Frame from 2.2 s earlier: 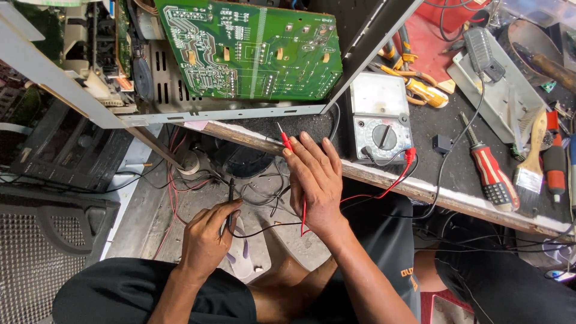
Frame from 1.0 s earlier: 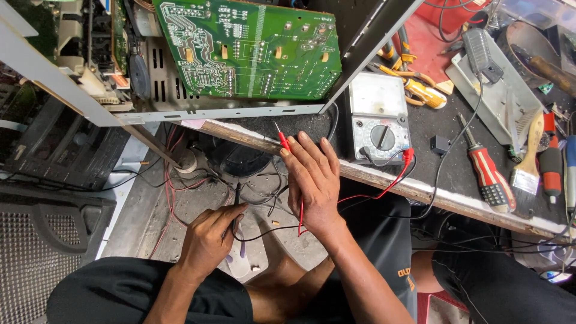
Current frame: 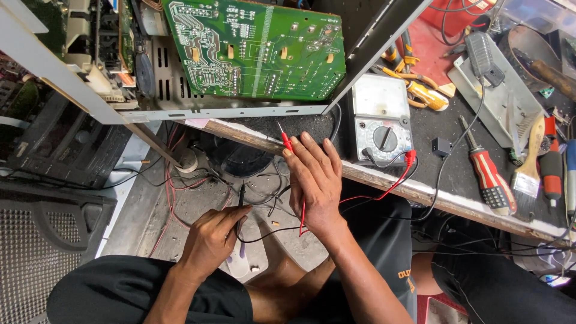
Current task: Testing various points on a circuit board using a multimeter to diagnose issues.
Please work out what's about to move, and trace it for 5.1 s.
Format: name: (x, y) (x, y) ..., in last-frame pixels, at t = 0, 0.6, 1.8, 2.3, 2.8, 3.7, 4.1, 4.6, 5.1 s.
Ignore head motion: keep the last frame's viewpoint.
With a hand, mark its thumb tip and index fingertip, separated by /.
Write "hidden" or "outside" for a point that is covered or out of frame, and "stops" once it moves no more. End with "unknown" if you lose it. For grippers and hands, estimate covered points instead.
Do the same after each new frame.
red multimeter probe: (287, 142) (289, 141) (368, 81) (363, 78) (357, 70) (348, 66) stops
black multimeter probe: (241, 200) (241, 189) (302, 51) (306, 47) (311, 45) (308, 45) (309, 43) stops
left hand: (232, 222)/(250, 206) (240, 209)/(238, 188) (310, 66)/(326, 31) (311, 64)/(325, 34) (316, 57)/(324, 33) (313, 51)/(316, 33) (316, 49)/(317, 33) stops
right hand: (293, 166)/(284, 152) (296, 164)/(287, 151) (366, 118)/(373, 84) (361, 114)/(366, 83) (355, 106)/(361, 76) (339, 104)/(345, 76) (345, 109)/(343, 77) (348, 110)/(345, 77) (350, 110)/(346, 77)

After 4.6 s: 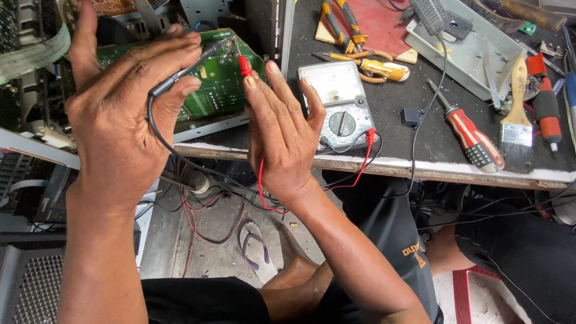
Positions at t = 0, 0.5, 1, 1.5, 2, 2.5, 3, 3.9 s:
right hand: (258, 112)/(247, 84) (260, 112)/(247, 83) (265, 113)/(249, 84) (264, 112)/(249, 84) (269, 114)/(251, 84) stops

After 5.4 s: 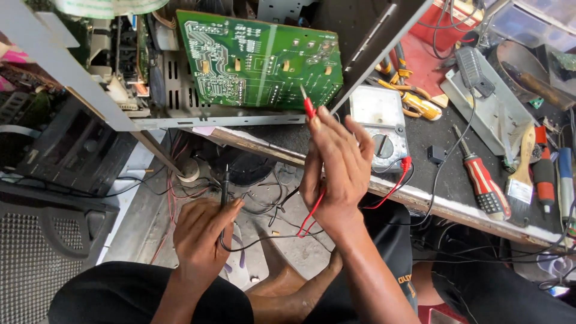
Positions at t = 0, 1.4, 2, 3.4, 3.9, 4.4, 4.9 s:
red multimeter probe: (311, 111) (282, 150) (282, 151) (277, 147) (272, 139) (273, 118) (257, 89)
black multimeter probe: (225, 193) (250, 219) (249, 221) (229, 179) (187, 78) (199, 63) (200, 61)
left hand: (235, 211)/(237, 202) (231, 250)/(258, 229) (231, 252)/(255, 233) (232, 210)/(229, 189) (197, 120)/(174, 90) (212, 103)/(187, 73) (213, 104)/(188, 72)
right hand: (317, 139)/(308, 122) (288, 168)/(282, 159) (288, 170)/(282, 159) (284, 168)/(278, 157) (281, 165)/(279, 151) (280, 148)/(281, 134) (265, 125)/(267, 109)

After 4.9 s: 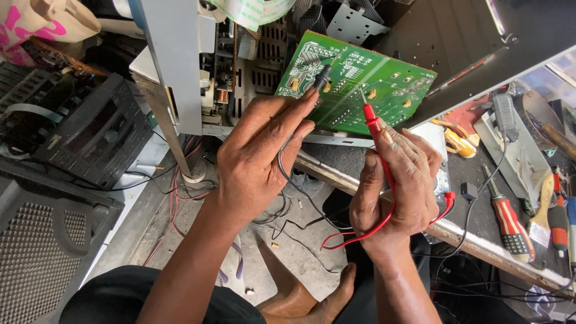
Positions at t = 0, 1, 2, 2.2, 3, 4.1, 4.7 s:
red multimeter probe: (373, 121) (362, 85) (356, 85) (356, 82) (364, 84) (452, 160) (463, 157)
black multimeter probe: (317, 86) (320, 86) (324, 82) (323, 80) (317, 82) (299, 102) (325, 88)
left hand: (310, 126)/(311, 96) (310, 125)/(312, 96) (307, 122)/(312, 96) (306, 122)/(312, 96) (303, 119)/(304, 97) (287, 140)/(285, 114) (308, 130)/(311, 105)
right hand: (376, 158)/(379, 142) (366, 120)/(367, 104) (351, 125)/(358, 103) (351, 125)/(360, 104) (362, 135)/(362, 110) (433, 179)/(431, 170) (440, 180)/(441, 167)

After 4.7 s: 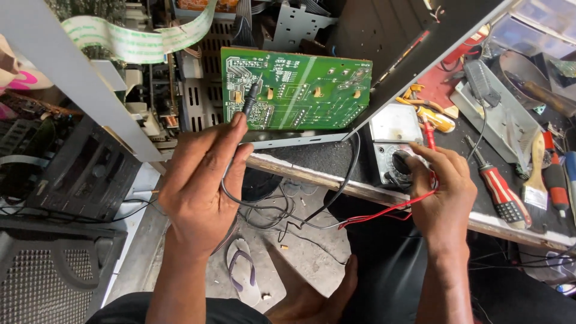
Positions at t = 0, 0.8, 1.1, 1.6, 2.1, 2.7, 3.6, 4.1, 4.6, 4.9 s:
red multimeter probe: (429, 137) (321, 138) (298, 112) (286, 90) (286, 89) (285, 89) (285, 89) (285, 89) (301, 116) (411, 166)
black multimeter probe: (250, 101) (252, 99) (252, 97) (253, 95) (251, 96) (253, 96) (253, 95) (253, 95) (245, 110) (214, 164)
left hand: (246, 144)/(237, 121) (253, 137)/(244, 114) (251, 137)/(243, 113) (247, 138)/(242, 113) (247, 138)/(242, 114) (248, 137)/(242, 114) (250, 138)/(243, 114) (249, 137)/(243, 114) (241, 149)/(233, 129) (240, 208)/(240, 190)
right hand: (411, 163)/(409, 151) (334, 175)/(330, 152) (311, 151)/(307, 127) (301, 132)/(295, 107) (301, 131)/(295, 103) (300, 132)/(294, 106) (299, 131)/(294, 105) (301, 131)/(294, 105) (320, 165)/(307, 134) (391, 184)/(386, 178)

